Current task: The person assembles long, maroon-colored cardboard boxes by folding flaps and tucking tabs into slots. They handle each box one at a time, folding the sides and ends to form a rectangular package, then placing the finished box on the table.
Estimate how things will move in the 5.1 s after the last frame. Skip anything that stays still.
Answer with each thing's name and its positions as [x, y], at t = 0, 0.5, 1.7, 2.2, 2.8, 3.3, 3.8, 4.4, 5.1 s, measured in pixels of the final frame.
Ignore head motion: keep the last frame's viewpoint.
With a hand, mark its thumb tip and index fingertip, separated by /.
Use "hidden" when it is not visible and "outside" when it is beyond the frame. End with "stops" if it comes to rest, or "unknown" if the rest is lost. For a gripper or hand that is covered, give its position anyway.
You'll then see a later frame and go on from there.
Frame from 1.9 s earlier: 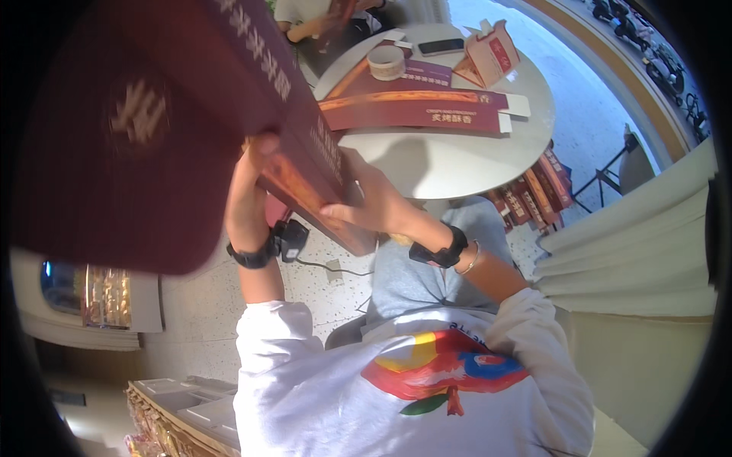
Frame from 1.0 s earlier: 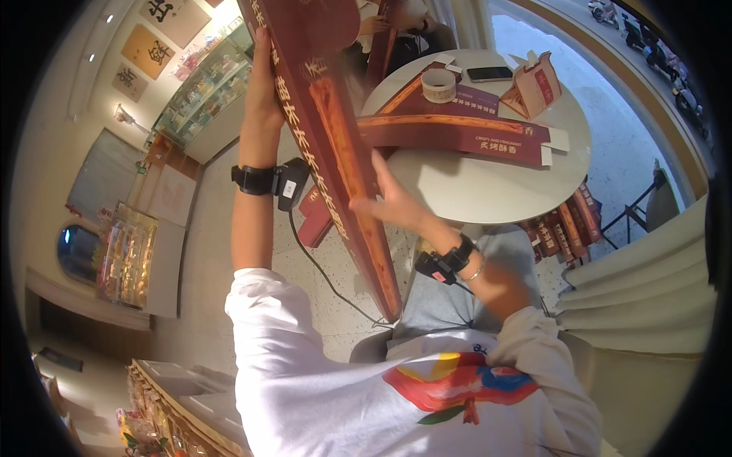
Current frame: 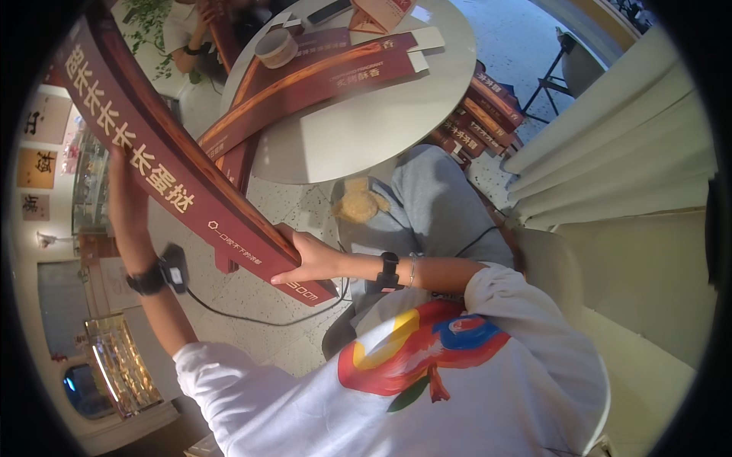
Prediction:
long maroon cardboard box: [177, 177] [401, 116] [398, 136] [427, 132] [433, 142] [438, 150] [392, 91] [381, 86] [339, 26]
maroon sleeve with rounded handle flap: hidden [454, 1] [458, 81] [469, 110] [474, 104] [460, 161] [417, 201] [417, 106] [391, 43]
left hand: [113, 156]/[130, 131] [368, 228]/[345, 184] [377, 208]/[369, 174] [380, 238]/[362, 186] [396, 258]/[392, 223] [394, 262]/[391, 226] [383, 242]/[374, 202] [405, 206]/[402, 176] [380, 130]/[346, 101]
right hand: [274, 290]/[265, 242] [467, 37]/[440, 22] [438, 109]/[433, 101] [445, 135]/[440, 122] [466, 122]/[459, 118] [440, 188]/[441, 175] [404, 233]/[404, 215] [432, 128]/[430, 120] [426, 175]/[415, 110]

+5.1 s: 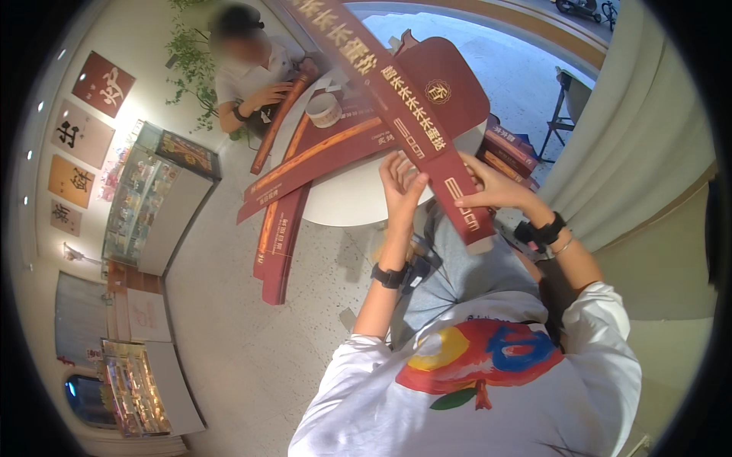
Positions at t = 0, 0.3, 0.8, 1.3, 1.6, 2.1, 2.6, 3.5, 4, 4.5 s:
long maroon cardboard box: [387, 89] [348, 128] [367, 200] [376, 218] [381, 261] [416, 284] [376, 211] [404, 211] [388, 298] [382, 299]
maroon sleeve with rounded handle flap: [426, 103] [378, 107] [349, 178] [346, 199] [348, 259] [403, 284] [385, 225] [360, 239] [308, 316] [309, 308]
long maroon cardboard box: hidden hidden hidden hidden hidden hidden hidden [513, 113] [500, 134] [503, 128]
left hand: [421, 171]/[393, 151] [397, 157]/[385, 144] [427, 211]/[421, 160] [402, 236]/[404, 186] [421, 296]/[413, 238] [297, 361]/[274, 359] [203, 284]/[208, 266] [234, 251]/[244, 244] [235, 262]/[239, 257] [243, 249]/[245, 245]
right hand: [458, 206]/[447, 157] [479, 145]/[453, 104] [475, 175]/[443, 151] [498, 191]/[465, 160] [494, 243]/[462, 201] [505, 223]/[477, 196] [506, 172]/[488, 135] [516, 186]/[507, 146] [523, 169]/[531, 158] [530, 163]/[544, 149]

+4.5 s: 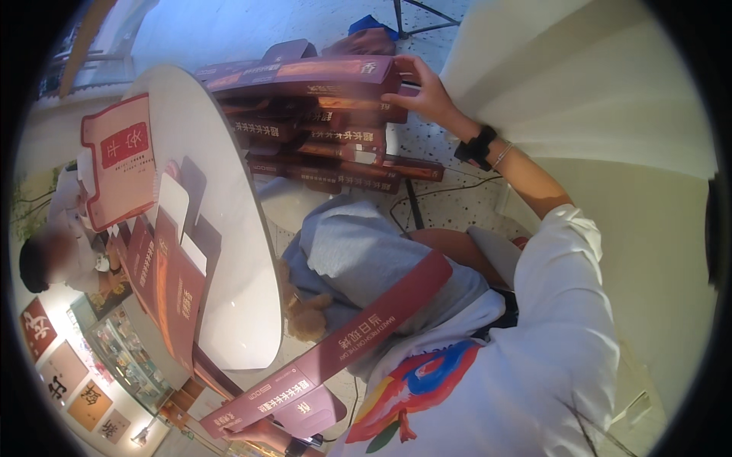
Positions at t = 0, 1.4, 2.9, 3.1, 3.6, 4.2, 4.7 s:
long maroon cardboard box: [332, 352] [288, 429] outside outside outside outside outside
maroon sleeve with rounded handle flap: [292, 400] [308, 401] outside outside outside outside [301, 434]
roll of tape: hidden [102, 174] [277, 382] [274, 391] [267, 403] [257, 409] [113, 231]
left hand: [221, 426]/[217, 409] outside outside outside outside outside outside
right hand: [383, 100]/[395, 59] [109, 168]/[113, 153] outside outside outside [181, 452]/[180, 445] [85, 261]/[81, 254]

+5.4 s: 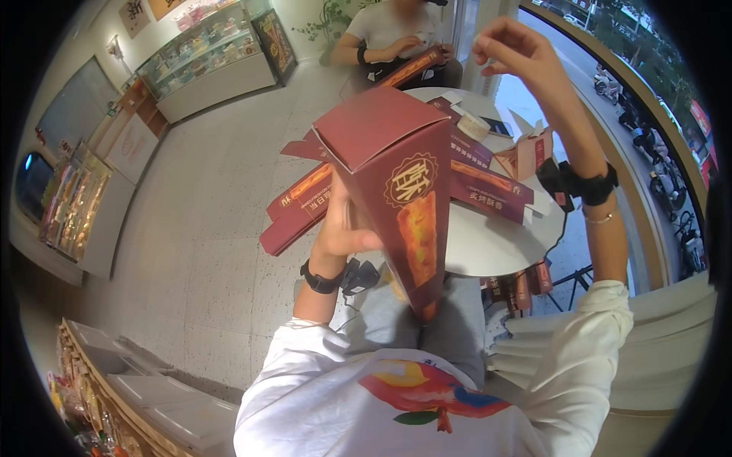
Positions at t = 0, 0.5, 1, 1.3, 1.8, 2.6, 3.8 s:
long maroon cardboard box: [409, 217] [449, 239] [483, 240] [487, 233] [498, 239] [530, 263] [515, 272]
maroon sleeve with rounded handle flap: [412, 312] [445, 311] [466, 299] [475, 308] [477, 311] [502, 333] [504, 338]
left hand: [385, 242]/[355, 133] [473, 244]/[446, 111] [534, 188]/[511, 101] [537, 163]/[524, 94] [555, 181]/[543, 109] [589, 236]/[629, 190] [564, 241]/[600, 204]
right hand: [482, 48]/[478, 48] [565, 111]/[530, 84] [588, 150]/[569, 120] [618, 141]/[605, 93] [642, 165]/[650, 140] [622, 237]/[632, 233] [566, 275]/[580, 259]

